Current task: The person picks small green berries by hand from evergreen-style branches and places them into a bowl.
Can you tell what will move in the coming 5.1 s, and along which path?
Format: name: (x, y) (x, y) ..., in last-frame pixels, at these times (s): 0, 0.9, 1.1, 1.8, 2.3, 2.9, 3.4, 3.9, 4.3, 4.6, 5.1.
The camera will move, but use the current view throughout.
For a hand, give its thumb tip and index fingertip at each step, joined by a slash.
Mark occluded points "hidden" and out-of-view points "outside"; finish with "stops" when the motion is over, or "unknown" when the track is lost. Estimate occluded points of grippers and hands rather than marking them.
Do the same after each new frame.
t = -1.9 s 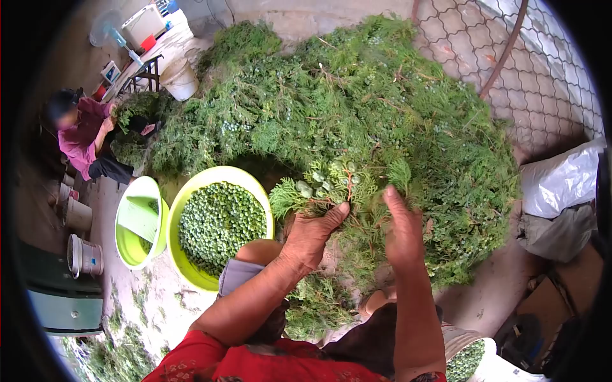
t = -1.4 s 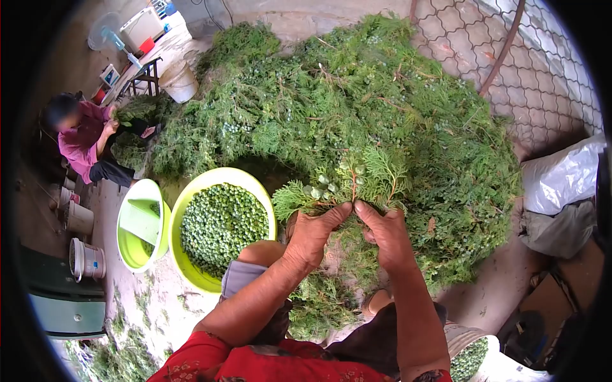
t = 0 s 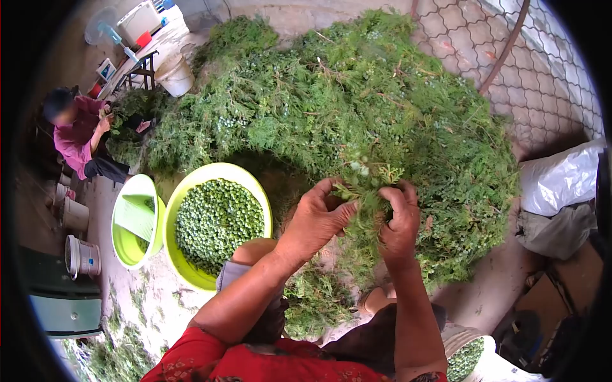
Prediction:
evergreen sprig with green berries: (365, 191) (357, 188) (355, 191) (362, 201) (362, 202) (359, 202) (359, 204) (361, 204) (339, 213) (332, 204) (308, 230)
left hand: (358, 204)/(352, 186) (342, 202)/(348, 187) (316, 184)/(316, 183) (343, 194)/(338, 194) (329, 179)/(341, 197) (329, 195)/(331, 195) (354, 209)/(354, 215) (183, 189)/(180, 178) (339, 230)/(344, 208) (326, 235)/(315, 227) (305, 251)/(310, 253)
right hand: (377, 211)/(384, 189) (368, 200)/(375, 187) (371, 200)/(371, 194) (377, 206)/(377, 197) (387, 209)/(388, 188) (385, 206)/(389, 188) (379, 199)/(385, 185) (385, 200)/(387, 183) (360, 205)/(358, 194) (350, 213)/(352, 208) (327, 234)/(331, 227)

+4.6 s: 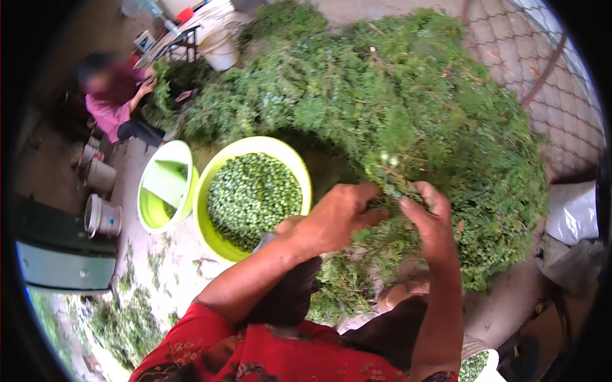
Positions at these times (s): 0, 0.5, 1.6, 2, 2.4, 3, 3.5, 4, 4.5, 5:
evergreen sprig with green berries: (390, 186) (364, 208) (395, 203) (397, 204) (386, 203) (388, 187) (396, 197) (388, 200) (390, 187) (385, 185)
handful of small green berries: hidden (348, 239) (256, 179) hidden hidden hidden hidden hidden hidden hidden
left hand: (379, 216)/(369, 207) (357, 229)/(360, 232) (250, 165)/(254, 167) (229, 166)/(231, 161) (231, 189)/(230, 180) (395, 203)/(387, 199) (355, 194)/(360, 194) (364, 202)/(362, 206) (380, 213)/(379, 201) (380, 201)/(384, 207)
right hand: (408, 197)/(408, 193) (384, 214)/(386, 208) (424, 194)/(425, 182) (425, 193)/(425, 182) (413, 197)/(415, 187) (397, 211)/(397, 205) (419, 199)/(414, 196) (407, 207)/(405, 206) (398, 200)/(398, 199) (395, 203)/(395, 201)

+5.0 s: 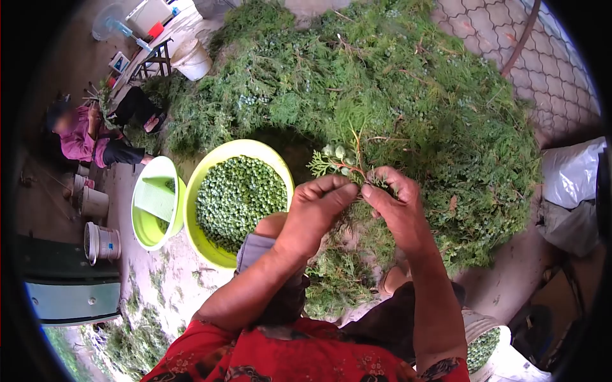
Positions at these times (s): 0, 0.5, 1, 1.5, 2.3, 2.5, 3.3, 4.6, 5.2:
evergreen sprig with green berries: (354, 170) (350, 171) (336, 170) (337, 180) (366, 175) (353, 179) (348, 180) (383, 164) (367, 165)
left hand: (350, 187)/(355, 193) (283, 152)/(301, 160) (323, 163)/(317, 165) (256, 172)/(259, 168) (263, 163)/(267, 165) (323, 189)/(322, 185) (351, 211)/(356, 173) (189, 192)/(186, 178) (361, 209)/(357, 212)
right hand: (367, 187)/(368, 185) (362, 182)/(361, 179) (347, 199)/(351, 189) (352, 201)/(353, 192) (387, 184)/(385, 184) (372, 191)/(373, 188) (367, 194)/(368, 190) (426, 168)/(419, 157) (405, 172)/(393, 163)

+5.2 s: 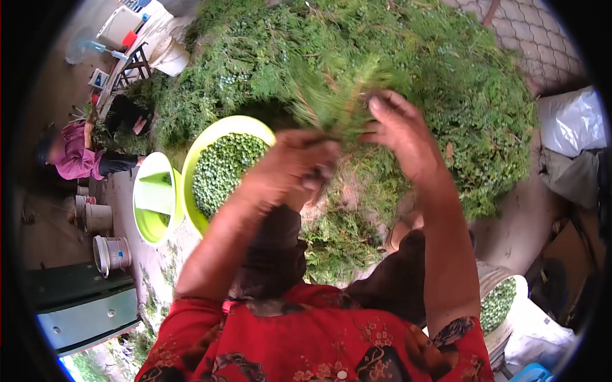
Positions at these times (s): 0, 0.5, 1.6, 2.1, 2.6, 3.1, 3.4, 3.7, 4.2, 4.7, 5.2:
evergreen sprig with berries and weed leaves: hidden hidden (462, 95) (452, 85) (391, 77) (395, 93) (402, 83) (400, 98) (409, 94) (415, 97) (381, 92)
left hand: (338, 144)/(336, 151) (114, 274)/(112, 274) (378, 160)/(375, 154) (386, 147)/(383, 126) (381, 135)/(395, 124) (376, 132)/(392, 114) (371, 90)/(376, 82) (350, 138)/(355, 134) (378, 127)/(378, 114) (378, 113)/(383, 115) (334, 69)/(336, 62)
right hand: (376, 100)/(366, 99) (449, 97)/(445, 91) (471, 97)/(482, 90) (470, 66)/(468, 74) (432, 52)/(408, 48) (395, 81)/(396, 78) (408, 69)/(406, 71) (407, 83)/(410, 80) (413, 78)/(415, 77) (423, 71)/(424, 72) (380, 89)/(383, 87)

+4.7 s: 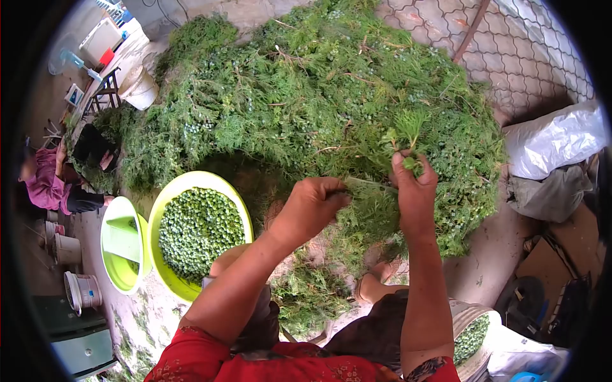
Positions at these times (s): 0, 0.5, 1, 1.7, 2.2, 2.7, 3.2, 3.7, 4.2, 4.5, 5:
evergreen sprig with berries and weed leaves: (387, 181) (352, 180) (347, 185) (356, 187) (381, 186) (366, 180) (352, 185) (350, 180) (349, 180) (359, 176) (328, 192)
handful of small green berries: hidden hidden hidden (314, 204) (248, 155) (287, 169) (299, 175) (311, 181) (322, 188) (293, 166) (302, 171)
left hand: (348, 200)/(352, 200) (303, 158)/(306, 147) (342, 164)/(350, 164) (329, 181)/(334, 177) (237, 150)/(254, 136) (276, 156)/(300, 144) (313, 173)/(322, 157) (326, 178)/(331, 166) (310, 169)/(323, 170) (280, 151)/(295, 149) (300, 167)/(311, 160)
right hand: (398, 154)/(399, 151) (352, 178)/(354, 173) (347, 187)/(349, 183) (354, 185)/(363, 168) (394, 161)/(394, 165) (367, 170)/(370, 165) (345, 177)/(351, 164) (339, 186)/(344, 176) (342, 179)/(347, 169) (355, 166)/(355, 167) (316, 190)/(321, 180)

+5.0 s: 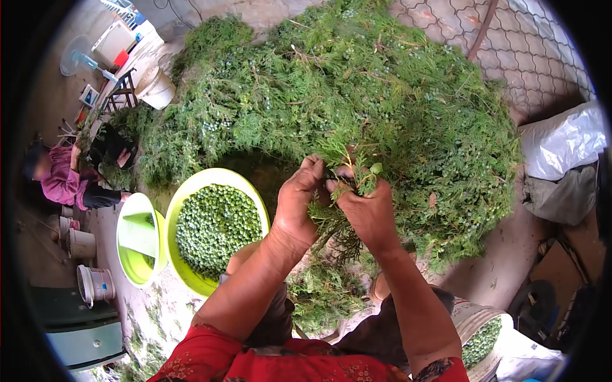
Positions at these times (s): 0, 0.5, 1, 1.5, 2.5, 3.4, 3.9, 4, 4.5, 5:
evergreen sprig with berries and weed leaves: (344, 186) (348, 189) (359, 183) (345, 199) (369, 184) (370, 178) (291, 154) (273, 176) hidden hidden
left hand: (317, 162)/(328, 155) (319, 158)/(330, 151) (265, 155)/(266, 151) (322, 215)/(317, 191) (330, 198)/(334, 191) (333, 245)/(329, 241) (334, 230)/(338, 228) (343, 241)/(344, 238) (337, 246)/(334, 245) (353, 229)/(350, 225)
right hand: (333, 184)/(338, 174) (345, 175)/(345, 164) (355, 173)/(358, 172) (340, 204)/(350, 192) (397, 168)/(397, 162) (392, 151)/(388, 143) (330, 95)/(324, 100) (282, 120)/(271, 124) (341, 129)/(339, 114) (436, 150)/(444, 140)

